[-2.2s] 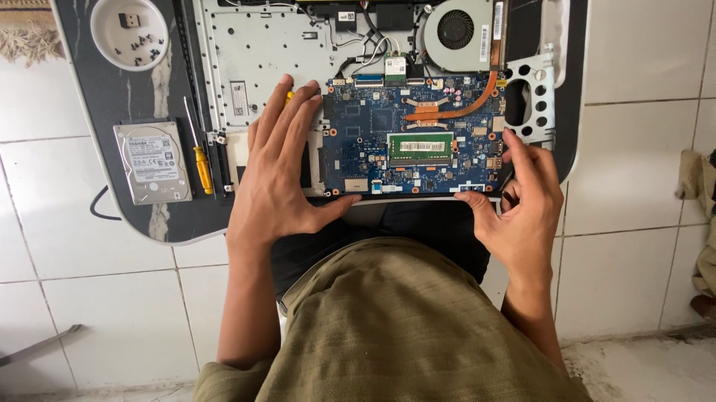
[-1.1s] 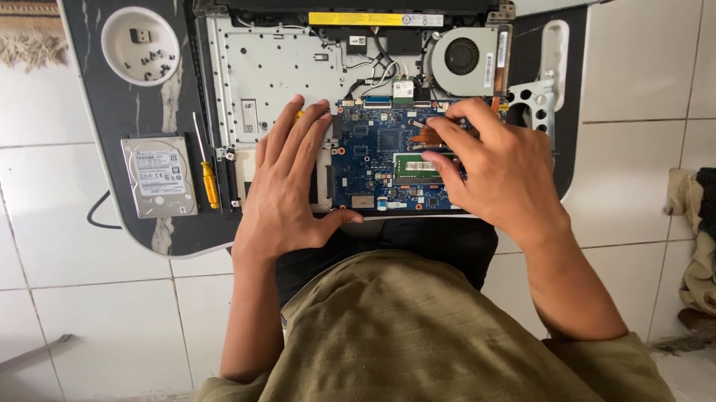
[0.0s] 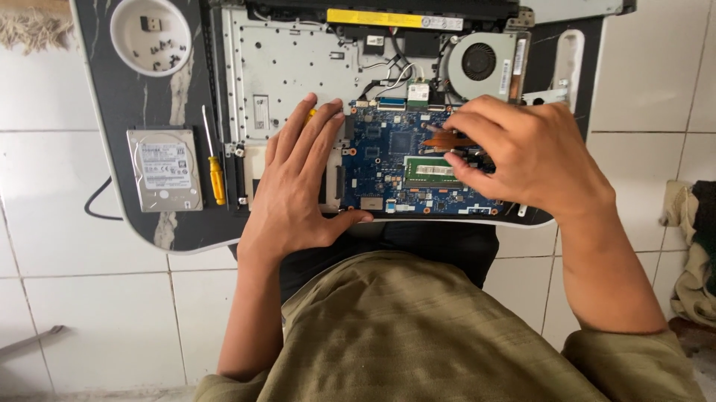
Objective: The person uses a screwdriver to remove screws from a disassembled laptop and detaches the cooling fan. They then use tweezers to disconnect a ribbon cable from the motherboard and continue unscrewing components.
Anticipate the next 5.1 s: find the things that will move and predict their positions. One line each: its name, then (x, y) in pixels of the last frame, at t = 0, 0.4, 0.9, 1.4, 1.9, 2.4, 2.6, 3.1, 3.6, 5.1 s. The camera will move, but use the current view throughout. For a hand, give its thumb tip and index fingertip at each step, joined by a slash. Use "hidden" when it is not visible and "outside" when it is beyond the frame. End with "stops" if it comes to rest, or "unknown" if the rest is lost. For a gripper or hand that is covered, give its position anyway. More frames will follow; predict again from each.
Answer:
metal tweezers: hidden hidden hidden hidden hidden hidden hidden (534, 131) (541, 133) (531, 146)
left hand: (379, 213)/(343, 117) (384, 225)/(353, 113) (379, 152)/(344, 82) (372, 137)/(344, 77) (378, 140)/(346, 74) (380, 137)/(347, 78) (380, 136)/(349, 80) (384, 136)/(353, 82) (383, 137)/(356, 91) (386, 138)/(357, 93)
right hand: (448, 149)/(458, 126) (499, 136)/(497, 126) (499, 139)/(493, 130) (478, 129)/(491, 45) (472, 123)/(501, 47) (585, 76)/(542, 82) (597, 105)/(547, 120) (524, 123)/(512, 126) (510, 123)/(529, 134) (493, 127)/(507, 141)

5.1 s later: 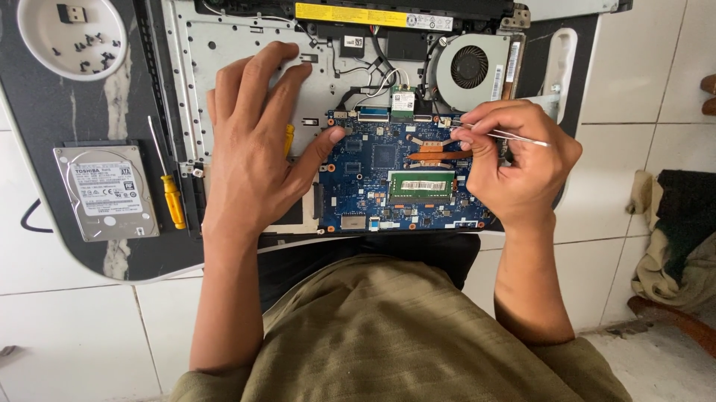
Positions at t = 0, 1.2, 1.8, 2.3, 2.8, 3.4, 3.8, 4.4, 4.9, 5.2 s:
metal tweezers: (503, 135) (517, 108) (505, 136) (503, 135) (496, 138) (503, 118) (506, 104) (506, 105) (499, 94) (501, 89)
right hand: (464, 114)/(478, 130) (471, 107)/(478, 112) (471, 114)/(474, 132) (477, 111)/(473, 132) (474, 110)/(467, 134) (476, 109)/(474, 121) (468, 102)/(475, 114) (468, 100)/(477, 115) (478, 103)/(472, 114) (477, 102)/(473, 110)

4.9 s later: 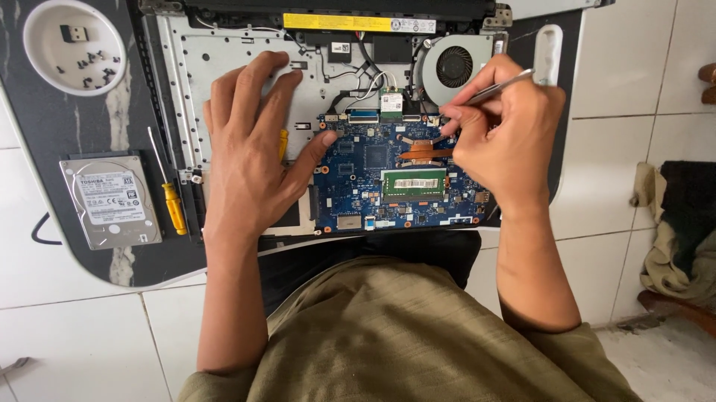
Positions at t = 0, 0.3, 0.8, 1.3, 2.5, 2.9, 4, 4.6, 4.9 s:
metal tweezers: (487, 93) (489, 88) (491, 116) (510, 148) (469, 155) (468, 153) (476, 115) (473, 122) (474, 129)
left hand: (336, 132)/(302, 82) (337, 132)/(304, 81) (336, 132)/(303, 80) (406, 115)/(401, 131) (419, 107)/(408, 106) (418, 106)/(409, 106) (415, 107)/(407, 109) (413, 108)/(408, 111) (413, 112)/(411, 116)
right hand: (468, 102)/(462, 113) (467, 101)/(462, 109) (450, 109)/(463, 116) (466, 130)/(480, 138) (434, 128)/(444, 137) (434, 127)/(444, 136) (452, 104)/(446, 121) (451, 104)/(446, 126) (457, 109)/(445, 128)

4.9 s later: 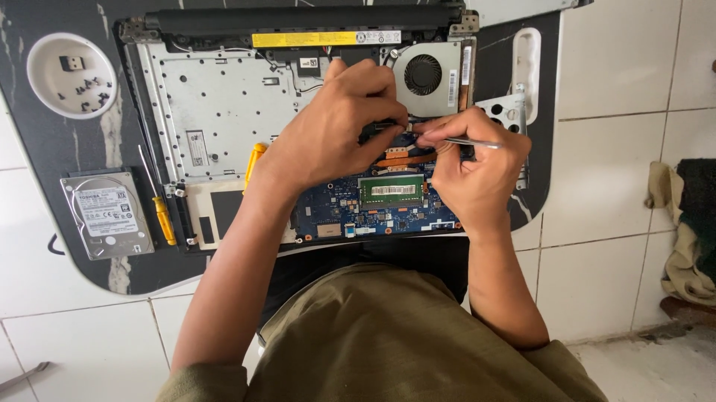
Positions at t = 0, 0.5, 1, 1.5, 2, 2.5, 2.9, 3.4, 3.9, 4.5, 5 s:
metal tweezers: (461, 141) (461, 124) (466, 122) (462, 113) (455, 134) (461, 137) (456, 140) (453, 142) (459, 140) stops
right hand: (444, 122)/(432, 141) (445, 119)/(432, 130) (440, 114)/(437, 124) (440, 112)/(433, 120) (432, 121)/(429, 135) (442, 116)/(436, 136) (437, 117)/(433, 137) (433, 120)/(430, 138) (434, 119)/(435, 138) stops

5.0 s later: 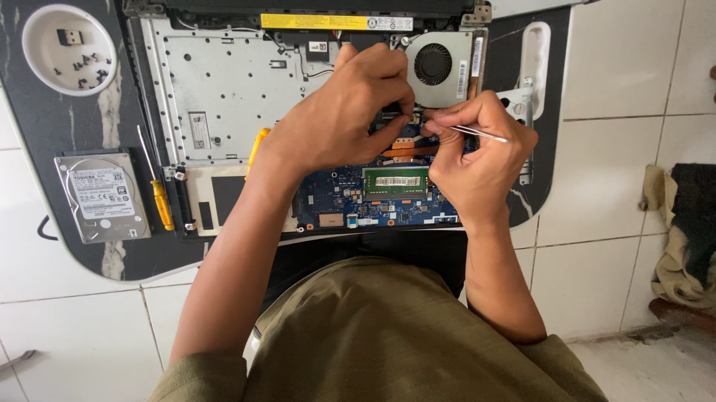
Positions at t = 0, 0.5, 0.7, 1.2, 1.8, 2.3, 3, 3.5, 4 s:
metal tweezers: (467, 130) (462, 128) (461, 124) (509, 142) (499, 151) (500, 154) (496, 154) (509, 155) (570, 175)
yellow-handled screwdriver: (156, 185) (156, 185) (156, 185) (156, 185) (156, 185) (156, 185) (156, 185) (156, 185) (168, 213)
left hand: (400, 113)/(400, 118) (403, 111)/(400, 116) (401, 115)/(398, 117) (413, 121)/(408, 113) (405, 122)/(404, 122) (411, 123)/(405, 127) (407, 122)/(402, 123) (409, 116)/(386, 123) (177, 201)/(180, 191)
right hand: (444, 106)/(444, 125) (446, 108)/(439, 127) (443, 111)/(436, 124) (473, 118)/(489, 128) (463, 130)/(481, 136) (466, 133)/(482, 140) (465, 133)/(482, 141) (480, 137)/(494, 142) (550, 158)/(543, 152)

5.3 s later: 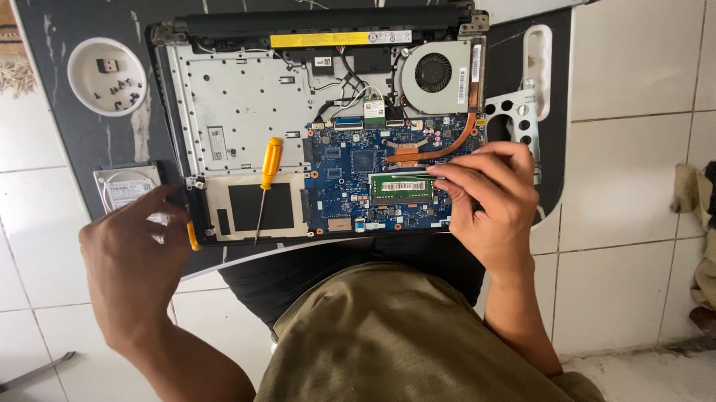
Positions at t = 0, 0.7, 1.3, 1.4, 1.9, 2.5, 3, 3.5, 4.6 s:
yellow-handled screwdriver: (188, 219) (187, 236) (439, 143) (500, 52) (465, 85) (460, 85) (453, 91) (457, 91) (474, 114)
left hand: (171, 221)/(183, 190) (184, 274)/(182, 249) (405, 185)/(379, 132) (356, 138)/(318, 83) (230, 109)/(203, 85) (227, 110)/(203, 84) (226, 112)/(203, 85) (225, 111)/(202, 84) (280, 162)/(217, 116)
right hand: (443, 166)/(432, 167) (459, 166)/(450, 163) (477, 98)/(456, 112) (469, 75)/(463, 81) (431, 95)/(441, 99) (433, 87)/(439, 101) (415, 93)/(438, 105) (442, 82)/(442, 101) (435, 109)/(449, 120)

